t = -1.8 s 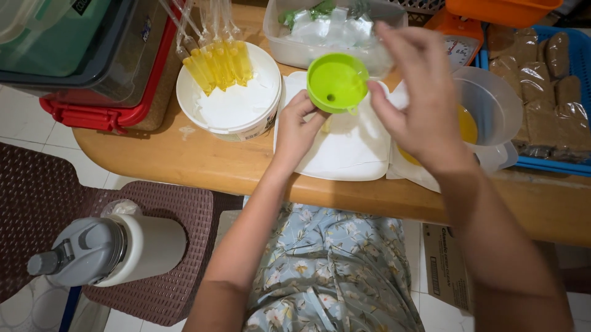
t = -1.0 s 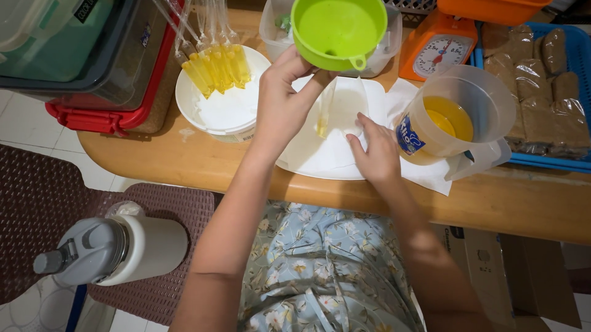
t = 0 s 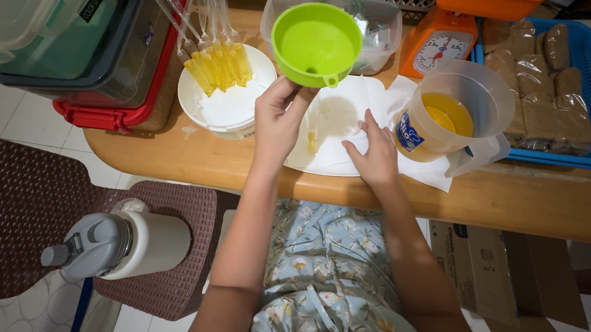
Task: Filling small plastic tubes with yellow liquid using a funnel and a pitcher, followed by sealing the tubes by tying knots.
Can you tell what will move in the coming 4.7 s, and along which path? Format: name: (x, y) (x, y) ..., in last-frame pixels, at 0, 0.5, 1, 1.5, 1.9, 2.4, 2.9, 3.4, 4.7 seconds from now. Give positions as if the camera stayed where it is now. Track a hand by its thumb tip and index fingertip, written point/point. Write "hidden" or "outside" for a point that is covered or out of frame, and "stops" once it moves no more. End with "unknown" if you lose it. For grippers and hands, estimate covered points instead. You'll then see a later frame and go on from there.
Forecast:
green plastic funnel: (317, 46) (313, 50) (311, 51) (305, 46) (306, 44) (313, 49) (320, 51) (351, 45) (352, 46)
clear plastic tube with yellow liquid: (313, 125) (312, 126) (313, 126) (314, 125) (317, 122) (314, 129) (312, 132) hidden (308, 143)
left hand: (315, 82)/(320, 72) (315, 86)/(318, 77) (313, 87)/(316, 76) (319, 82)/(327, 75) (321, 83)/(329, 75) (314, 88)/(322, 82) (312, 89)/(321, 82) (329, 93)/(333, 100) (325, 68)/(333, 87)
right hand: (345, 143)/(368, 113) (344, 147)/(370, 108) (342, 146)/(367, 106) (342, 148)/(367, 107) (343, 147)/(368, 106) (342, 147)/(368, 107) (360, 129)/(377, 90) (325, 69)/outside (359, 29)/(375, 16)

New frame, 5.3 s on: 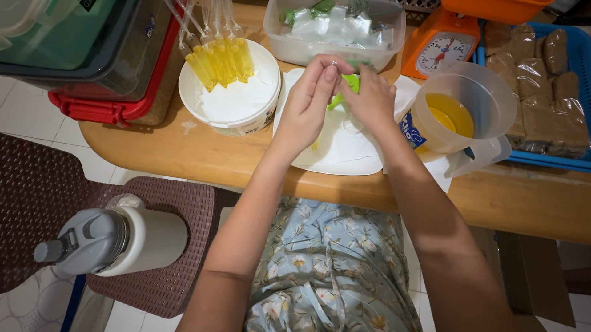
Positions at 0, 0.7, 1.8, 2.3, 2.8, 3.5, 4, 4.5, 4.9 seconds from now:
green plastic funnel: (347, 89) (365, 90) stops
clear plastic tube with yellow liquid: (318, 136) (330, 117) (333, 114) (329, 117) (328, 133) (329, 135) (329, 135) (330, 135) (330, 128)
left hand: (330, 70)/(349, 73) (341, 69)/(362, 48) (339, 78)/(330, 68) (332, 85)/(344, 83) (338, 84)/(345, 103) (339, 95)/(352, 95) (341, 97)/(346, 112) (340, 94)/(351, 105) (340, 104)/(350, 84)
right hand: (340, 78)/(358, 66) (346, 78)/(348, 78) (342, 79)/(343, 67) (338, 75)/(340, 72) (347, 75)/(348, 76) (339, 83)/(329, 77) (351, 76)/(342, 65) (347, 82)/(341, 67) (345, 83)/(338, 80)

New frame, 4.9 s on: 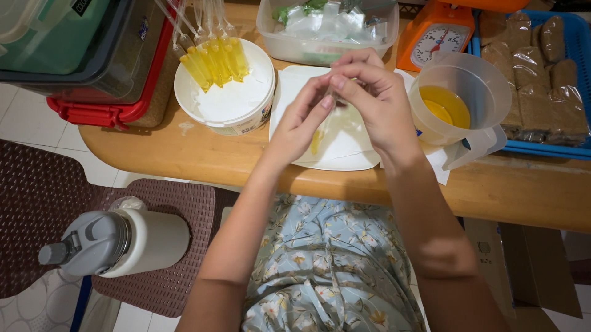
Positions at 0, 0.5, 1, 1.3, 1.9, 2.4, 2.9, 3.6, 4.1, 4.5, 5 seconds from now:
left hand: (331, 99)/(340, 80) (332, 97)/(341, 111) (329, 105)/(336, 119) (326, 97)/(336, 110) (326, 100)/(334, 112) (332, 95)/(336, 90) (334, 114)/(343, 108) (334, 110)/(337, 96) (340, 114)/(345, 112) (337, 121)/(344, 118) (321, 100)/(331, 109)
right hand: (334, 78)/(327, 76) (337, 82)/(330, 79) (344, 80)/(338, 78) (359, 64)/(346, 51) (337, 76)/(328, 82) (331, 81)/(323, 81) (344, 85)/(335, 97) (334, 89)/(326, 87) (343, 89)/(334, 97) (351, 85)/(342, 89) (365, 77)/(369, 47)

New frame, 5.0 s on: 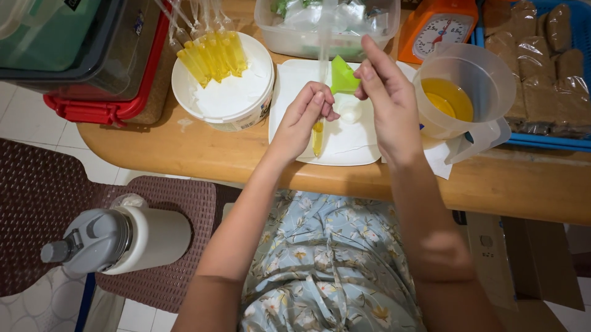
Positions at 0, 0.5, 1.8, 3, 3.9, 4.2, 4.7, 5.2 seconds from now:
clear plastic tube with yellow liquid: (321, 109) (328, 111) (333, 115) (334, 118) (335, 119) (336, 119) (330, 121) (333, 114)
left hand: (321, 95)/(331, 104) (327, 104)/(337, 113) (335, 117)/(343, 116) (339, 119)/(347, 116) (337, 124)/(341, 125) (337, 124)/(341, 124) (334, 119)/(338, 118) (334, 128)/(338, 115)
right hand: (365, 70)/(369, 39) (343, 64)/(334, 69) (354, 78)/(344, 91) (355, 82)/(346, 95) (361, 74)/(347, 76) (361, 71)/(348, 65) (342, 83)/(341, 75) (345, 77)/(337, 80)

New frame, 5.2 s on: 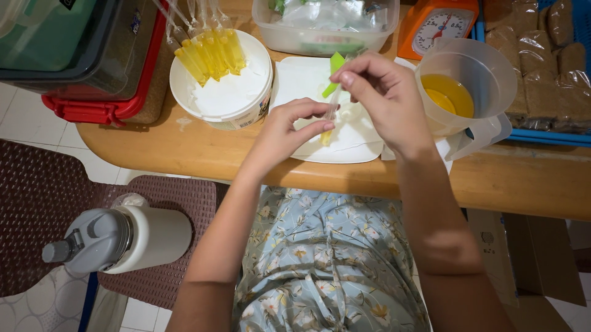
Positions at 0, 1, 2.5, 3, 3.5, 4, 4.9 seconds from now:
clear plastic tube with yellow liquid: (331, 112) (338, 120) (340, 123) (350, 118) (352, 112) (334, 121) (329, 101)
left hand: (333, 126)/(336, 113) (341, 117)/(350, 116) (344, 115)/(352, 110) (351, 123)/(359, 121) (350, 122)/(358, 120) (338, 107)/(346, 110) (331, 110)/(331, 108)
right hand: (343, 74)/(335, 78) (355, 81)/(346, 94) (357, 78)/(346, 92) (373, 76)/(364, 89) (389, 52)/(382, 61) (384, 41)/(380, 10) (345, 54)/(354, 56)

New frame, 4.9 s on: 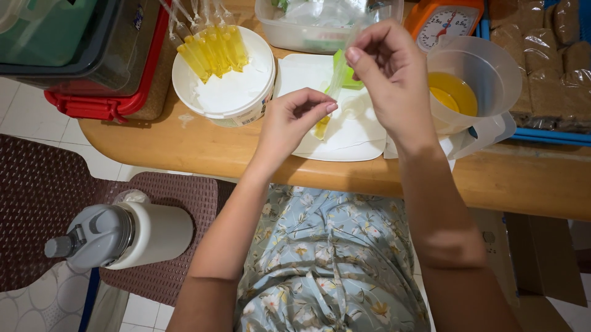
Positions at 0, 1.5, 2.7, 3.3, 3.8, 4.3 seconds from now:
clear plastic tube with yellow liquid: (331, 98) (332, 119) (331, 101) (333, 102) (325, 110) (336, 122)
left hand: (333, 106)/(333, 105) (339, 91)/(345, 109) (332, 95)/(345, 107) (335, 109)/(341, 111) (341, 85)/(356, 71) (345, 99)/(350, 118)
right hand: (349, 50)/(358, 51) (355, 62)/(344, 78) (332, 72)/(325, 77) (338, 67)/(340, 74) (344, 69)/(326, 67) (358, 57)/(349, 80)

